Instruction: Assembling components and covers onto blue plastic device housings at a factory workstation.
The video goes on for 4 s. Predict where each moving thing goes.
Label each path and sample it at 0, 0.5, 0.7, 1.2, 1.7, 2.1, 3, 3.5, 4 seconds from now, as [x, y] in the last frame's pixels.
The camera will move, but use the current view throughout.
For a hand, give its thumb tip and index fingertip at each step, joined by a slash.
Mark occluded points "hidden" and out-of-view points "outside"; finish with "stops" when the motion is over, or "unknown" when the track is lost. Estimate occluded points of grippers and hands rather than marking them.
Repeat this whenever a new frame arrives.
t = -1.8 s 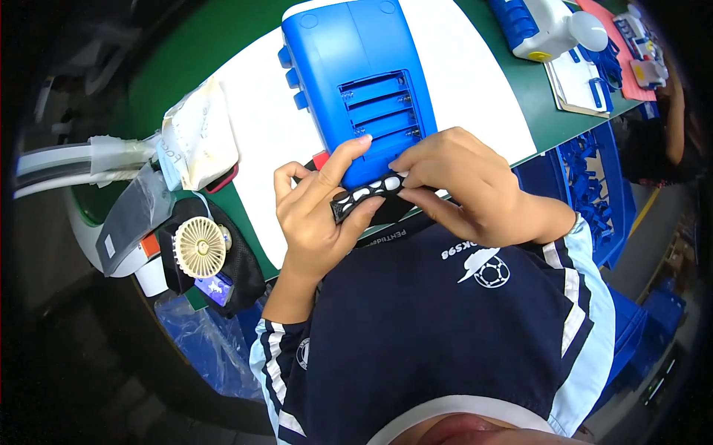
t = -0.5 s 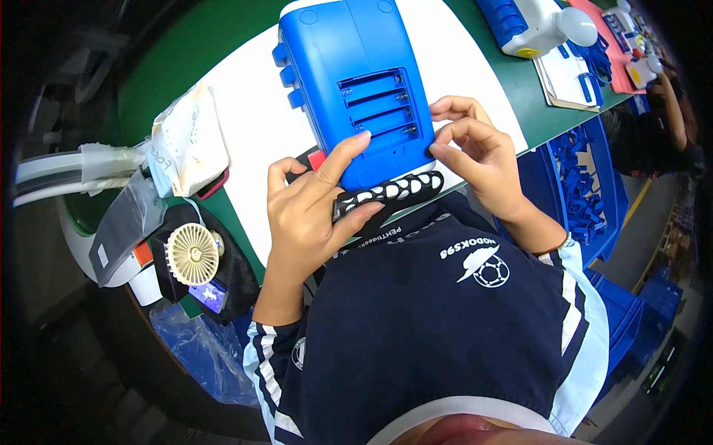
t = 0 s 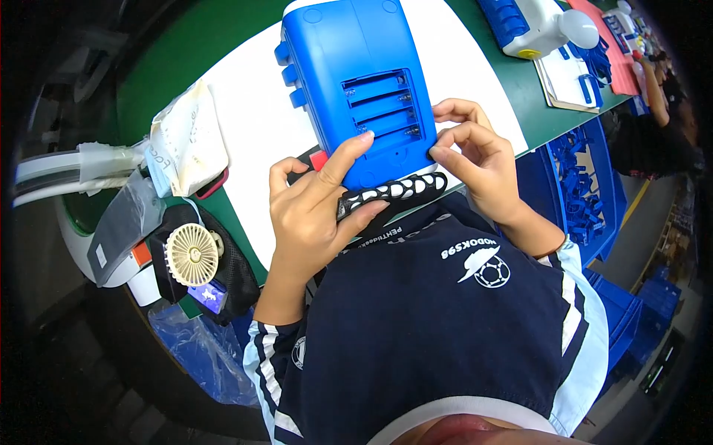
black sheet of adhesive foot pads: [390, 195] [377, 201] [376, 197] [390, 196] [391, 197] [392, 197] [391, 196] [375, 204] [363, 201]
left hand: [383, 205]/[361, 155] [381, 202]/[358, 162] [377, 204]/[347, 178] [379, 207]/[336, 207] [380, 209]/[337, 208] [382, 209]/[341, 204] [365, 203]/[342, 199] [364, 194]/[355, 146] [351, 193]/[352, 166]
right hand: [434, 157]/[435, 153] [395, 183]/[387, 148] [368, 208]/[350, 188] [420, 3]/[411, 2] outside [398, 2]/[390, 2] outside [383, 198]/[378, 177] [381, 190]/[379, 175]

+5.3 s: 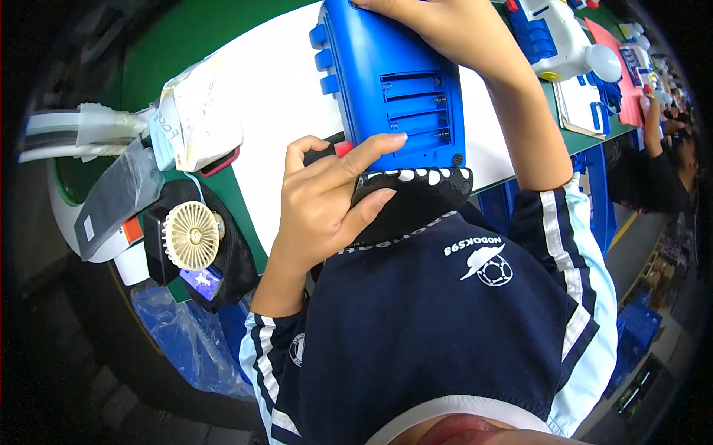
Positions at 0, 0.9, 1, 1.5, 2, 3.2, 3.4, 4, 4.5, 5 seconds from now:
blue and white toy projector: [396, 83] [405, 85] [405, 88] [409, 96] [410, 102] [395, 9] outside outside stops
blue and white toy projector: [554, 42] [554, 42] [554, 42] [554, 42] [554, 42] [554, 42] [554, 42] [554, 42] [549, 31] [438, 95]
black sheet of adhesive foot pads: [412, 194] [417, 193] [414, 201] [416, 198] [417, 202] [384, 198] [363, 203] [352, 202] [336, 207] [398, 256]
left hand: [395, 191]/[399, 141] [404, 194]/[383, 174] [399, 205]/[370, 190] [400, 211]/[365, 201] [401, 213]/[364, 204] [365, 208]/[359, 175] [348, 208]/[350, 157] [327, 214]/[325, 196] [307, 211]/[302, 187] [385, 257]/[387, 238]
right hand: outside [448, 159]/[455, 146] [440, 166]/[447, 156] [421, 169]/[432, 166] [421, 162]/[446, 151] [437, 55]/[399, 50] outside outside [567, 53]/[588, 28] outside

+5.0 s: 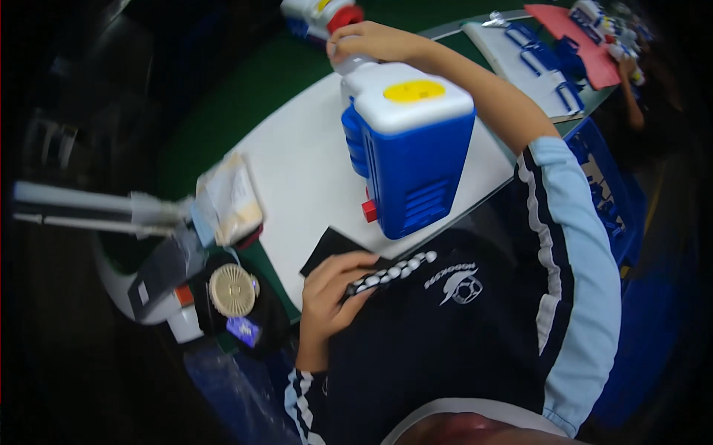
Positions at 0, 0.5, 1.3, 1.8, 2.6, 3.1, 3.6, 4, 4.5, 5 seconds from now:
blue and white toy projector: [409, 145] [361, 136] [356, 135] [363, 141] [363, 139] [357, 137] [360, 141] [362, 145] [365, 145] [355, 141]
black sheet of adhesive foot pads: [384, 276] [401, 212] [398, 207] [406, 214] [409, 214] [399, 217] [401, 213] [401, 215] [405, 211] [398, 214]
left hand: [374, 278]/[372, 263] [388, 223]/[378, 213] [388, 212]/[367, 218] [393, 226]/[370, 221] [396, 223]/[368, 223] [391, 221]/[364, 226] [393, 222]/[367, 225] [394, 226]/[359, 233] [396, 223]/[364, 228] [388, 218]/[369, 213]
right hand: [349, 61]/[340, 52] [315, 86]/[312, 86] [433, 193]/[433, 176] [427, 168]/[427, 166] [422, 168]/[431, 150] [425, 202]/[427, 190] [360, 66]/[364, 67] [355, 65]/[353, 66] [375, 83]/[377, 69] [433, 197]/[434, 183]

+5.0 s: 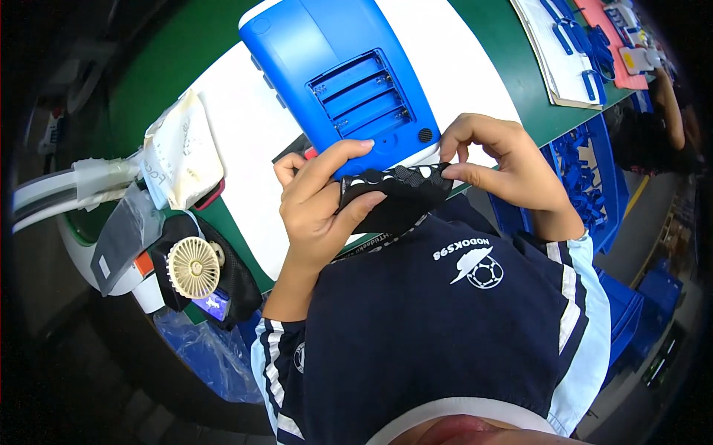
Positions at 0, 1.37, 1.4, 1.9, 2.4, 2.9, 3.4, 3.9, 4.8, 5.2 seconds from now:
blue and white toy projector: [340, 83] [357, 84] [357, 84] [353, 83] [353, 79] [356, 74] [358, 72] [363, 76] [314, 103] [321, 29]
black sheet of adhesive foot pads: [398, 194] [403, 188] [403, 188] [402, 192] [401, 193] [409, 191] [409, 190] [412, 191] [358, 224] [363, 216]
left hand: [385, 199]/[357, 188] [398, 202]/[366, 195] [398, 203]/[367, 195] [391, 196]/[358, 195] [395, 195]/[360, 193] [404, 200]/[369, 195] [407, 197]/[372, 191] [410, 200]/[374, 195] [355, 227]/[331, 224] [362, 214]/[333, 216]
right hand: [446, 177]/[449, 158] [281, 1]/outside [280, 2]/outside [346, 67]/[351, 45] [435, 174]/[435, 168] [397, 155]/[403, 148] [398, 155]/[404, 145] [403, 157]/[412, 150] [388, 100]/[351, 126] [425, 18]/[373, 24]

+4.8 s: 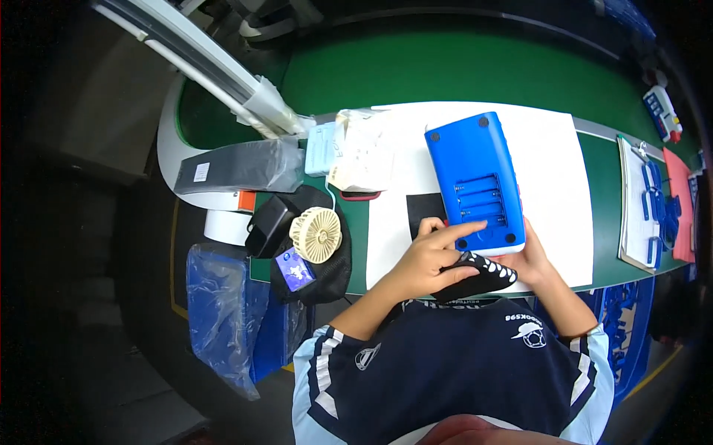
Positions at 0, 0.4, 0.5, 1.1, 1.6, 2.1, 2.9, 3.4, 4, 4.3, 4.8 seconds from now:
blue and white toy projector: [476, 184] [499, 133] [507, 96] [525, 56] [626, 102] stops
black sheet of adhesive foot pads: [474, 277] [479, 274] [478, 252] [473, 226] [496, 215] [491, 239] [500, 240] [479, 244] [476, 243] [490, 233] [472, 210]
left hand: [471, 278]/[455, 268] [481, 272]/[458, 264] [470, 249]/[445, 249] [450, 213]/[443, 197] [470, 170]/[466, 157] [493, 242]/[497, 219] [497, 242]/[487, 229] [475, 216]/[468, 212] [467, 209]/[459, 206] [472, 206]/[459, 184] [448, 154]/[443, 150]
right hand: [520, 208]/[485, 214] [567, 164]/[535, 151] [570, 118]/[554, 109] [519, 67]/[557, 65] [516, 184]/[507, 163] [525, 242]/[525, 230] [512, 251]/[515, 240] [491, 232]/[495, 213] [486, 221]/[490, 210] [509, 214]/[520, 201] [481, 160]/[482, 127]

